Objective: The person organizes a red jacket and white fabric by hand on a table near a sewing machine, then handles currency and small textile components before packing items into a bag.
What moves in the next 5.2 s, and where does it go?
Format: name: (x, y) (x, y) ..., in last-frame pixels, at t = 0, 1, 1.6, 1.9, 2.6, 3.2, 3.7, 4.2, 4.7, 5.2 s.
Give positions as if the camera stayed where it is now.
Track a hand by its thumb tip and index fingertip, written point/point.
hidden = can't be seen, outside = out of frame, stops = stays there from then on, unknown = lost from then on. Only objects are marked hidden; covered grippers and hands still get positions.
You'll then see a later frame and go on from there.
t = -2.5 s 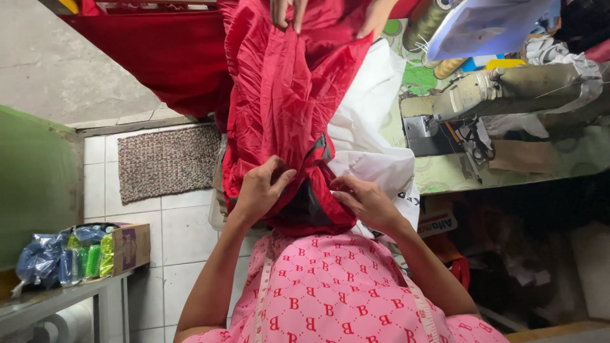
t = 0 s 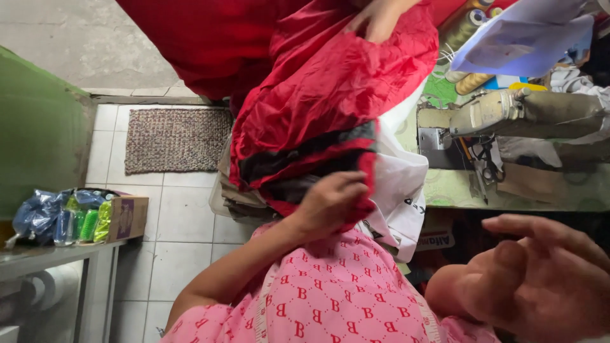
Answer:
red jacket with gray panels: (322, 110) (339, 104) (342, 102) (349, 103) (354, 105) (372, 104) (378, 97) (389, 95) (396, 94) (400, 103)
left hand: (365, 207)/(365, 191) (253, 155)/(241, 148) (257, 148)/(245, 139) (263, 137)/(255, 130) (272, 138)/(271, 132) (317, 143)/(292, 129) (328, 145)/(303, 124) (399, 198)/(406, 193) (404, 201)/(419, 183) (351, 153)/(357, 135)

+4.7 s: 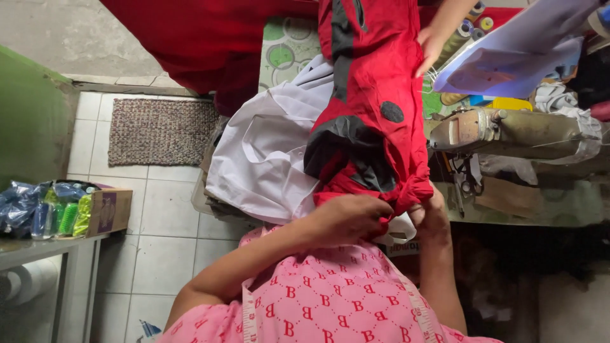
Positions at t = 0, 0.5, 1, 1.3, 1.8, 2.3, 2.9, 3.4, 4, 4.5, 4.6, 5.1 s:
red jacket with gray panels: (372, 110) (376, 118) (376, 119) (372, 120) (374, 113) (377, 109) (377, 109) (380, 110) (381, 108) (381, 103) stops
left hand: (370, 223)/(385, 207) (323, 167)/(329, 150) (326, 153)/(332, 148) (310, 179)/(329, 165) (355, 152)/(361, 119) (375, 105)/(375, 68) (397, 83)/(382, 42) (399, 87)/(387, 52) (399, 62)/(390, 40) (389, 39)/(385, 28) (385, 37)/(382, 28) (381, 23)/(379, 32)
right hand: (424, 188)/(418, 185) (414, 198)/(409, 187) (408, 206)/(408, 202) (410, 201)/(410, 193) (377, 165)/(387, 140) (367, 177)/(370, 153) stops

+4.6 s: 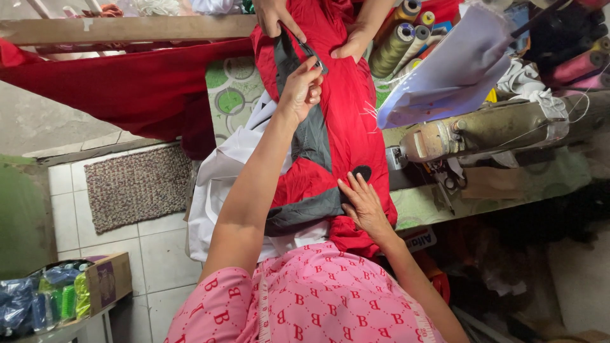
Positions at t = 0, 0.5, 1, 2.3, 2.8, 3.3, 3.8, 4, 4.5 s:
left hand: (319, 68)/(316, 57) (311, 57)/(312, 66) (308, 55)/(310, 66) (306, 40)/(314, 44) (309, 49)/(316, 55) (314, 60)/(322, 67) (337, 84)/(325, 69) (338, 92)/(325, 73) (336, 93)/(323, 73)

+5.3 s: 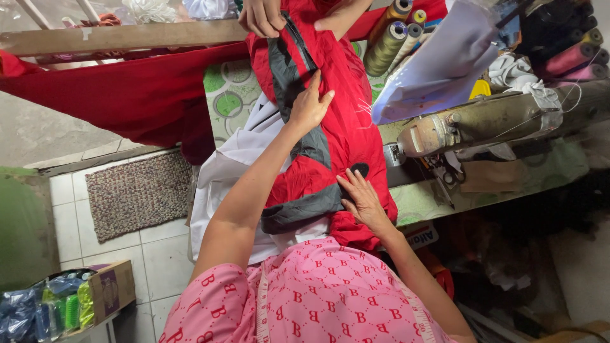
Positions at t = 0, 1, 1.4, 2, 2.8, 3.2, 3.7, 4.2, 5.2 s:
red jacket with gray panels: (331, 131) (330, 130) (331, 129) (332, 127) (332, 126) (334, 128) (334, 126) (330, 129) (317, 128)
left hand: (333, 92)/(319, 71) (305, 79)/(302, 71) (302, 75)/(284, 64) (310, 62)/(308, 47) (320, 63)/(313, 46) (323, 65)/(315, 46) (315, 61)/(314, 49) (317, 79)/(316, 70) (296, 61)/(290, 63)
right hand: (342, 200)/(337, 177) (343, 201)/(338, 178) (343, 200)/(338, 178) (345, 201)/(341, 177) (344, 200)/(340, 177) (344, 200)/(341, 177) (345, 200)/(342, 177) (344, 200)/(338, 177) (317, 76)/(313, 65)

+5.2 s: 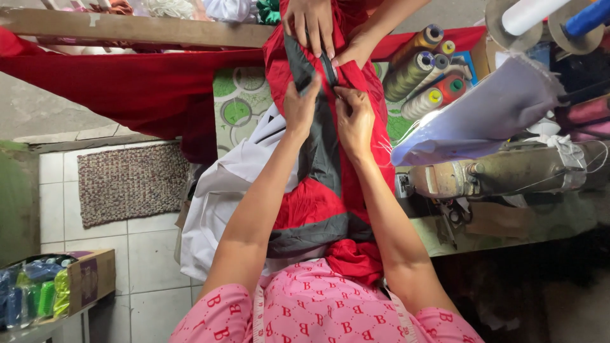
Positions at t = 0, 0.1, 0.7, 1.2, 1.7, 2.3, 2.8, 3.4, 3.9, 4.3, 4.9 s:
left hand: (318, 79)/(310, 80) (328, 79)/(316, 79) (326, 85)/(318, 85) (325, 86)/(319, 88) (326, 83)/(321, 85) (326, 83)/(322, 86) (337, 81)/(327, 81) (338, 83)/(332, 87) (336, 81)/(330, 86) (332, 77)/(327, 83) (325, 93)/(331, 83)
right hand: (338, 100)/(335, 88) (337, 96)/(335, 87) (328, 91)/(333, 87) (330, 92)/(333, 89) (331, 90)/(332, 88) (331, 93)/(333, 90) (336, 98)/(337, 90) (341, 79)/(342, 77) (341, 77)/(342, 74) (352, 85)/(346, 98) (329, 148)/(330, 125)

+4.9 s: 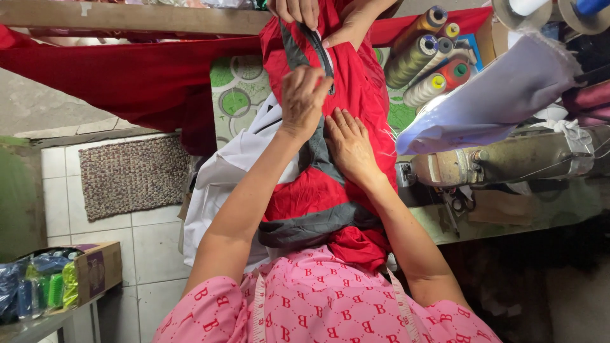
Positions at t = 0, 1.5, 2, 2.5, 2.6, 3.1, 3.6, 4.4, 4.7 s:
red jacket with gray panels: (333, 143) (333, 143) (334, 143) (336, 143) (336, 143) (337, 145) (332, 160) (313, 161) (303, 141)
left hand: (322, 84)/(328, 74) (344, 112)/(329, 87) (344, 108)/(331, 80) (345, 112)/(333, 84) (344, 108)/(331, 82) (314, 179)/(287, 138) (274, 198)/(277, 195) (276, 205)/(263, 159) (237, 191)/(237, 180)
right hand: (326, 141)/(328, 117) (332, 174)/(335, 149) (332, 174)/(335, 150) (333, 174)/(336, 150) (332, 174)/(336, 150) (348, 195)/(351, 169) (367, 239)/(385, 208) (284, 252)/(276, 230) (280, 250)/(267, 237)

